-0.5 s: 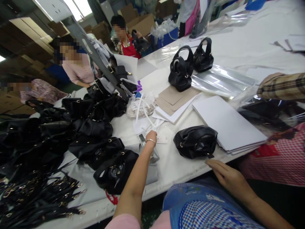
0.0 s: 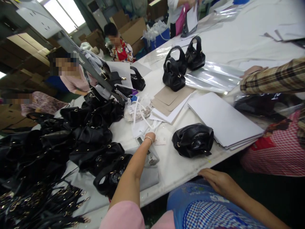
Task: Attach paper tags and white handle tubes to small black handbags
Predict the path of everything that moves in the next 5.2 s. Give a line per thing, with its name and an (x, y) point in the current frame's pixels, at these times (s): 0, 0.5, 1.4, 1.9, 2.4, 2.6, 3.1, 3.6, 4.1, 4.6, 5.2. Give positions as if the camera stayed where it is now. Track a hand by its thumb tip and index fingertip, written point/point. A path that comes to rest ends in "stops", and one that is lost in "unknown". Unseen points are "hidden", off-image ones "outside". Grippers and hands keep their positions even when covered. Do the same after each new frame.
paper tag with string: (161, 140) (160, 141) (209, 180) (205, 170) (198, 165) (197, 164) (195, 162) (195, 167) (186, 174) (185, 163) (186, 160)
left hand: (157, 138)/(156, 136) (155, 138)/(155, 137) (175, 151)/(177, 149) (179, 147)/(178, 144) (180, 147)/(179, 143) (180, 147)/(179, 143) (180, 148)/(179, 143) (177, 146)/(177, 145) (176, 148)/(178, 149) (181, 152)/(181, 153) (182, 153)/(180, 151)

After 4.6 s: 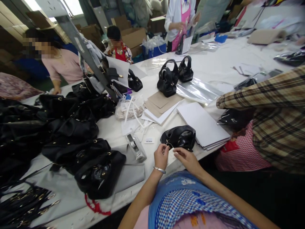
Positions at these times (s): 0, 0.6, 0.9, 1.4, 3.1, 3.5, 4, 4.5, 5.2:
paper tag with string: (171, 157) (173, 154) (173, 152) (172, 151) hidden hidden hidden (181, 146) (184, 140)

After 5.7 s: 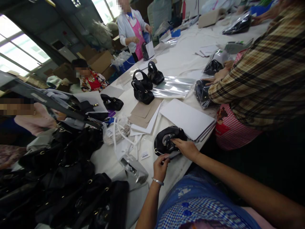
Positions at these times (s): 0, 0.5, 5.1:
left hand: (168, 159)/(170, 157) (153, 149)/(157, 144) unknown

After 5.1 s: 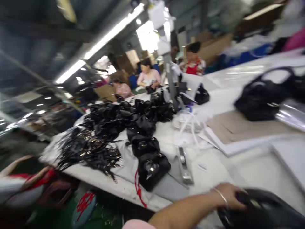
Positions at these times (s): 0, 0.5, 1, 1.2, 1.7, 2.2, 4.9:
small black handbag: hidden (261, 219) (257, 219) (255, 218) (263, 219) (263, 221) (243, 213)
paper tag with string: hidden hidden hidden hidden hidden outside (245, 218)

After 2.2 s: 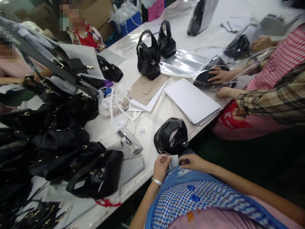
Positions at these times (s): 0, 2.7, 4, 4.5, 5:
small black handbag: (171, 137) (165, 141) stops
paper tag with string: (174, 162) (166, 143) hidden hidden hidden
left hand: (172, 157)/(169, 158) (160, 140)/(158, 140) (161, 141)/(162, 136) stops
right hand: (179, 168)/(177, 164) (170, 148)/(165, 143) (183, 147)/(180, 141) (181, 143)/(177, 143) (171, 140)/(169, 138)

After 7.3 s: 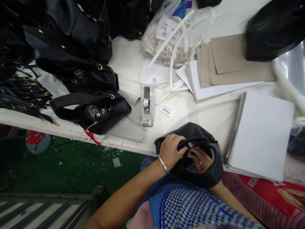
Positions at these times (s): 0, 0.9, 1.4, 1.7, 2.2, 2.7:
small black handbag: (192, 155) (189, 154) (189, 150) (190, 150) (189, 148) (189, 148)
left hand: (186, 148)/(185, 141) (185, 154)/(184, 146) (184, 151)/(183, 144) (185, 148)/(183, 144) stops

